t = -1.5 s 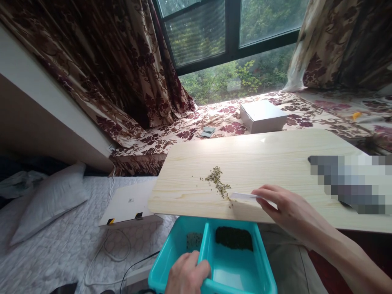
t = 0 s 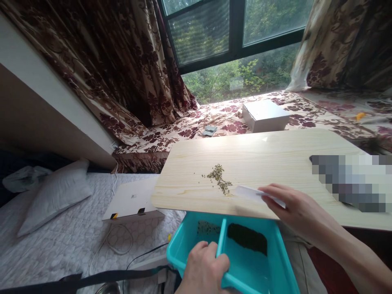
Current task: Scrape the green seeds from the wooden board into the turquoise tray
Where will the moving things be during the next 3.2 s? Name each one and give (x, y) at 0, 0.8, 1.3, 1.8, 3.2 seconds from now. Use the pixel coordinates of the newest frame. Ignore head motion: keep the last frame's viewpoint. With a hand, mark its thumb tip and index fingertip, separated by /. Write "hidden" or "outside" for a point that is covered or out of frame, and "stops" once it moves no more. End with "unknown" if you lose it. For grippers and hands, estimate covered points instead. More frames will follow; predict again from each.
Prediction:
turquoise two-compartment tray: (230, 255) (234, 249) (228, 249) (222, 250) (209, 251)
white plastic scraper: (257, 195) (245, 186) (247, 193) (257, 199) (240, 194)
left hand: outside/(220, 274) (222, 261)/(222, 266) unknown
right hand: (263, 197)/(253, 197) (252, 186)/(243, 187) (255, 191)/(247, 194) (265, 197)/(256, 198) (247, 192)/(239, 194)

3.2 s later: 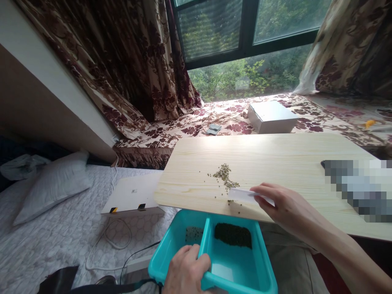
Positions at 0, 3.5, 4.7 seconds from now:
turquoise two-compartment tray: (213, 252) (202, 245) hidden
white plastic scraper: (250, 196) (232, 196) (254, 197)
left hand: (221, 291)/(203, 274) (205, 271)/(192, 266) unknown
right hand: (258, 194)/(248, 195) (240, 193)/(231, 194) (263, 195)/(257, 199)

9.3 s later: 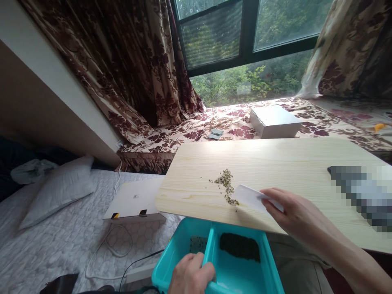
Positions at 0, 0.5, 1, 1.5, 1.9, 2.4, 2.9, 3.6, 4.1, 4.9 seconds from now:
turquoise two-compartment tray: (218, 258) (217, 261) (217, 262) (215, 262) (215, 262) (214, 263) (213, 264) (210, 263) (247, 272) (261, 275)
white plastic scraper: (256, 199) (260, 202) (258, 203) (257, 209) (258, 208) (254, 209) (258, 217) (243, 222) (282, 196) (268, 210)
left hand: (213, 276)/(205, 282) outside/(207, 281) outside/(207, 286) outside/(205, 287) outside/(204, 287) outside/(203, 287) outside/(203, 286) outside/(200, 285) outside/(233, 293) outside
right hand: (264, 197)/(258, 199) (268, 201)/(261, 202) (267, 203)/(260, 203) (265, 206)/(257, 207) (267, 208)/(259, 208) (263, 207)/(255, 206) (266, 214)/(258, 215) (252, 219)/(245, 223) (290, 189)/(288, 194) (271, 200)/(279, 212)

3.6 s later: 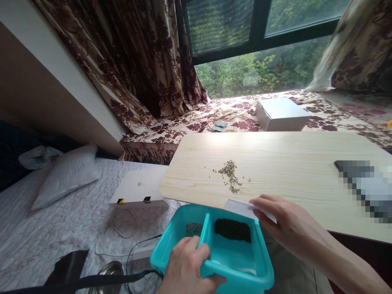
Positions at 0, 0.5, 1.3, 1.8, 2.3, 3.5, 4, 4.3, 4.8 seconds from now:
turquoise two-compartment tray: (212, 246) (247, 255) (261, 258) (255, 257) (245, 252) (214, 246) (219, 245) (219, 245) (223, 247)
white plastic scraper: (247, 210) (287, 187) (272, 200) (260, 215) (245, 210) (259, 192) (268, 198) (267, 199) (263, 203)
left hand: (216, 276)/(203, 264) outside/(234, 272) outside/(247, 275) outside/(244, 271) outside/(231, 269) (218, 278)/(205, 266) (228, 286)/(208, 264) (227, 285)/(209, 264) (227, 279)/(213, 264)
right hand: (256, 207)/(249, 211) (297, 180)/(293, 186) (276, 190)/(284, 201) (263, 200)/(269, 212) (255, 199)/(254, 208) (269, 192)/(260, 194) (278, 196)/(270, 197) (276, 196)/(267, 197) (274, 199)/(265, 202)

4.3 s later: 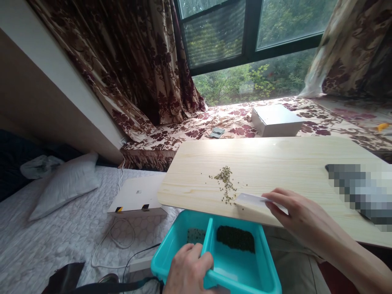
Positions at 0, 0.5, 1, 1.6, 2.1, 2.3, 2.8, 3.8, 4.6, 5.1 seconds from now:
turquoise two-compartment tray: (216, 252) (219, 254) (223, 257) (219, 254) (216, 253) (214, 253) (212, 252) (210, 252) stops
white plastic scraper: (260, 203) (255, 208) (264, 214) (252, 201) (246, 202) (242, 196) (238, 199) (243, 200) (247, 208) (249, 215)
left hand: outside/(205, 272) (223, 288)/(209, 272) (228, 290)/(214, 275) (224, 289)/(209, 272) (219, 285)/(207, 270) (216, 285)/(205, 270) (215, 284)/(203, 269) (211, 282)/(201, 271) stops
right hand: (268, 200)/(260, 202) (265, 203)/(258, 206) (272, 212)/(264, 212) (258, 200)/(253, 201) (255, 199)/(248, 201) (252, 195)/(245, 196) (247, 196)/(240, 197) (249, 198)/(242, 200) (254, 203)/(248, 206) (256, 208)/(252, 214)

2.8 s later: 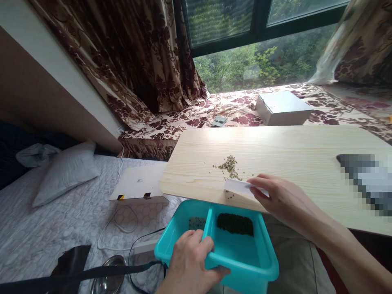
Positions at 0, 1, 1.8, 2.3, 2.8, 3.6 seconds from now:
white plastic scraper: (245, 189) (250, 190) (255, 199) (258, 206) (252, 196) (251, 197)
right hand: (255, 186)/(246, 187) (258, 188)/(250, 190) (263, 193)/(255, 196) (266, 198)/(260, 204) (261, 193)/(256, 198) (261, 193)/(257, 199)

